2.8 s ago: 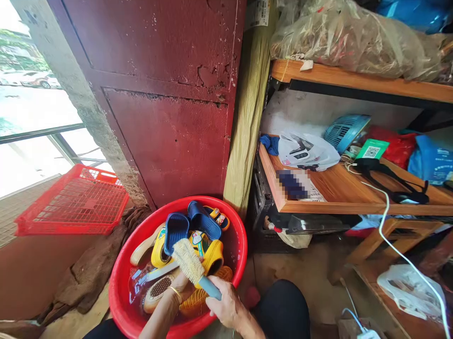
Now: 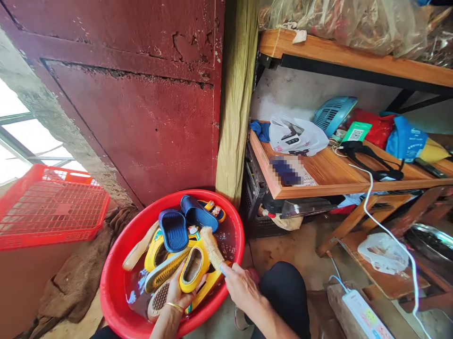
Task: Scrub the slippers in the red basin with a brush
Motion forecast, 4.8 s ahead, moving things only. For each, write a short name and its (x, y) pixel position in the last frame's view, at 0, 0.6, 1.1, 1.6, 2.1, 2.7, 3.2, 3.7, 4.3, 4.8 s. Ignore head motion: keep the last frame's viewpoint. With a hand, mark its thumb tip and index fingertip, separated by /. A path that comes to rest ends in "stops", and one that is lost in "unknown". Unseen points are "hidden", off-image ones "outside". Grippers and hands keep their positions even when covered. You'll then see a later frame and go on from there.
scrub brush with blue handle: (215, 254) (217, 246) (225, 259) (220, 286) (218, 268) (218, 263) (215, 276) (214, 281) (215, 272) (231, 286)
yellow closed-toe clog slipper: hidden hidden (202, 261) (208, 258) (210, 258) (213, 256) (209, 257) (209, 256) (209, 256) (212, 261)
right hand: (232, 275)/(223, 264) (229, 273)/(220, 256) (235, 292)/(225, 276) (245, 300)/(239, 299) (231, 281)/(226, 281) (228, 280)/(223, 276) (227, 296)/(224, 291) (228, 303)/(225, 299) (229, 292)/(226, 289) (256, 298)/(246, 302)

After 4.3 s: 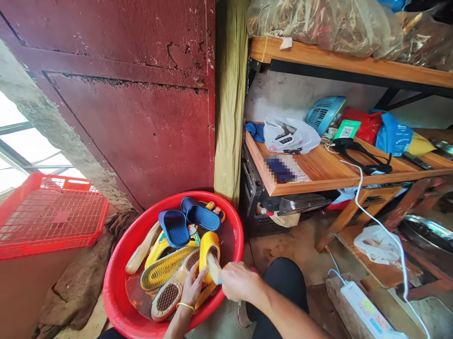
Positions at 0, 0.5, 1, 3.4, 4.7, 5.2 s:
scrub brush with blue handle: (215, 269) (231, 280) (228, 252) (233, 241) (212, 274) (204, 259)
yellow closed-toe clog slipper: (209, 255) (211, 260) (204, 245) (170, 241) stops
navy blue slide slipper: (200, 215) (200, 215) (200, 215) (204, 211) (198, 258) (197, 261)
left hand: (209, 268)/(204, 262) (210, 267)/(210, 263) (198, 269)/(194, 254) (223, 219)/(211, 224) (195, 278)/(191, 279) (201, 278)/(199, 271)
right hand: (229, 288)/(226, 285) (255, 290)/(245, 294) (238, 269)/(230, 256) (240, 252)/(235, 251) (235, 297)/(224, 288) (220, 275)/(210, 266)

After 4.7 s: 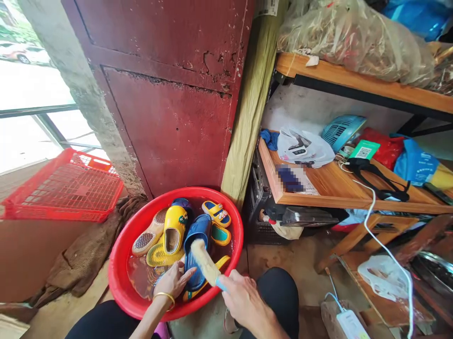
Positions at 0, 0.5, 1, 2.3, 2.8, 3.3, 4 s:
scrub brush with blue handle: (209, 266) (203, 251) (208, 255) (220, 241) (205, 260) (208, 261) (212, 264)
navy blue slide slipper: (197, 250) (198, 252) hidden (193, 257) (191, 258) (193, 253) (199, 258)
left hand: (191, 269)/(187, 268) (197, 270)/(196, 263) unknown
right hand: (228, 293)/(218, 283) (216, 270)/(208, 260) (221, 275)/(211, 261) (230, 255)/(222, 255) (222, 284)/(213, 278) unknown

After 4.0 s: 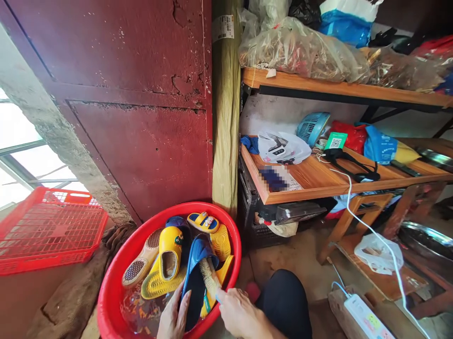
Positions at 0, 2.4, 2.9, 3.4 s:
scrub brush with blue handle: (211, 280) (207, 261) (213, 255) hidden
navy blue slide slipper: (198, 276) (132, 273) stops
yellow and teal cartoon slipper: (221, 242) (191, 280) (191, 277) (181, 276)
left hand: (185, 295)/(184, 284) (185, 278)/(192, 269) (183, 284)/(189, 276) (172, 283)/(180, 280)
right hand: (228, 310)/(217, 299) (226, 290)/(216, 274) (223, 270)/(215, 265) unknown

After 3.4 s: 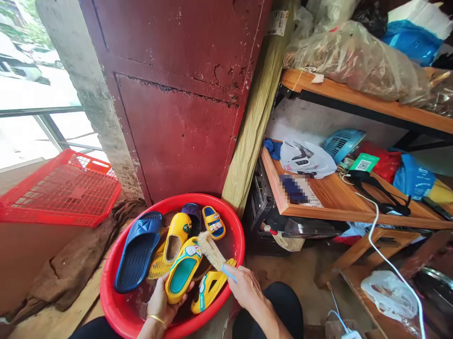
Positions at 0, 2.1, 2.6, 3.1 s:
scrub brush with blue handle: hidden (220, 258) (212, 252) (220, 257)
yellow and teal cartoon slipper: (184, 269) hidden hidden (202, 251)

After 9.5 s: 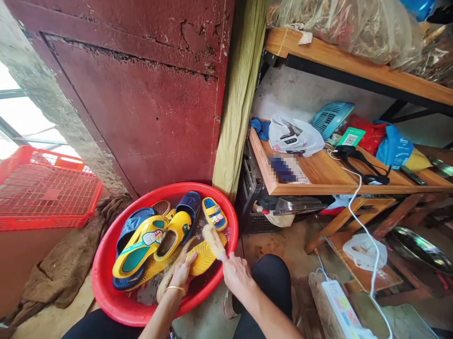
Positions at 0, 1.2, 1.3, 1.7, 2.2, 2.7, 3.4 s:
scrub brush with blue handle: (217, 246) (207, 253) (216, 246) (212, 247) (222, 239) (221, 240) (217, 240)
yellow and teal cartoon slipper: (205, 255) (194, 255) (192, 255) (189, 257) (167, 210) (172, 212) (172, 212)
beige shoe with brown honeycomb sole: (172, 271) (172, 271) (172, 271) (172, 271) (172, 271) (205, 260) (195, 259)
left hand: (196, 251)/(199, 246) (181, 275)/(181, 252) (181, 274)/(179, 251) (182, 271)/(175, 249) (159, 212)/(159, 200) (192, 290)/(196, 259) (186, 268)/(182, 250)
right hand: (230, 267)/(223, 257) (228, 266)/(221, 262) (230, 266)/(223, 260) (229, 260)/(222, 258) (236, 257)/(230, 254) (233, 257)/(226, 251) (230, 264)/(224, 252)

